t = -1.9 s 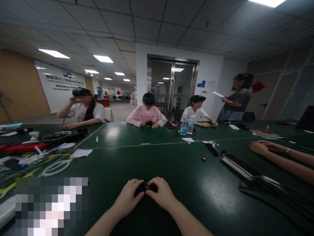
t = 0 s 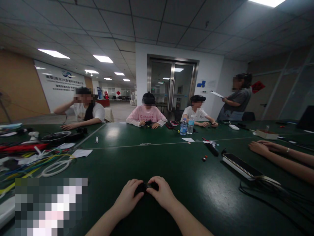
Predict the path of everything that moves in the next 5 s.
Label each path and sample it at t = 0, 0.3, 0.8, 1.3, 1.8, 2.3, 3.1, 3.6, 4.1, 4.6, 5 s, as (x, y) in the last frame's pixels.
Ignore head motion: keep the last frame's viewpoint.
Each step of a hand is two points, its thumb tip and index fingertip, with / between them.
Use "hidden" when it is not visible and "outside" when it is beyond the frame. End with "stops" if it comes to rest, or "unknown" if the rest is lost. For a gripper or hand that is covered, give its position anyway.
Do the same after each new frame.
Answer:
small dark battery: (149, 185) (155, 177) (170, 165) (175, 163) (174, 162) (172, 165) (148, 187) stops
right hand: (149, 190)/(148, 185) (155, 181)/(153, 176) (169, 168)/(169, 163) (175, 165)/(176, 159) (174, 165)/(175, 159) (171, 168)/(172, 161) (148, 192)/(145, 186) (147, 195)/(145, 188) (149, 188)/(146, 185) stops

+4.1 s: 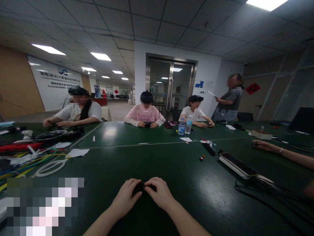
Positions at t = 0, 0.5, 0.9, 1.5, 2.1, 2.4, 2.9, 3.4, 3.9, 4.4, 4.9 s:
small dark battery: (146, 186) (146, 186) (146, 186) (146, 186) (146, 186) (146, 186) (146, 186) (146, 186) (146, 187) (147, 185) (162, 169)
right hand: (147, 188)/(144, 184) (146, 188)/(144, 185) (147, 188)/(145, 185) (146, 188)/(144, 185) (147, 188)/(145, 185) (146, 189)/(145, 185) (146, 190)/(145, 185) (146, 193)/(145, 185) (145, 195)/(145, 187) (147, 190)/(147, 185) (162, 172)/(161, 166)

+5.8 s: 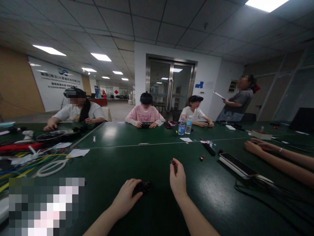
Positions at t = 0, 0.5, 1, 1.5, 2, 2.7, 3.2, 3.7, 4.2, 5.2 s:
small dark battery: (173, 163) (166, 167) (163, 169) (152, 180) (146, 187) stops
right hand: (172, 165)/(173, 159) (166, 169)/(165, 163) (163, 172)/(162, 166) (153, 184)/(151, 177) (147, 192)/(145, 187) (146, 194)/(145, 184) stops

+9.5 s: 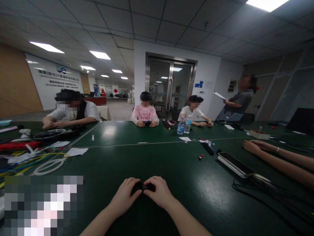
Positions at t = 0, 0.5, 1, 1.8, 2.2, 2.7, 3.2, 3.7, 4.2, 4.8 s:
small dark battery: (145, 186) (145, 186) (145, 186) (145, 186) (146, 186) (149, 180) (161, 168) (168, 163) (165, 165) (150, 178)
right hand: (145, 192)/(144, 185) (145, 191)/(145, 184) (145, 191)/(145, 185) (146, 191)/(144, 186) (146, 192)/(144, 186) (149, 184)/(148, 179) (161, 171)/(160, 165) (168, 167)/(169, 160) (165, 168)/(165, 162) (151, 181)/(149, 175)

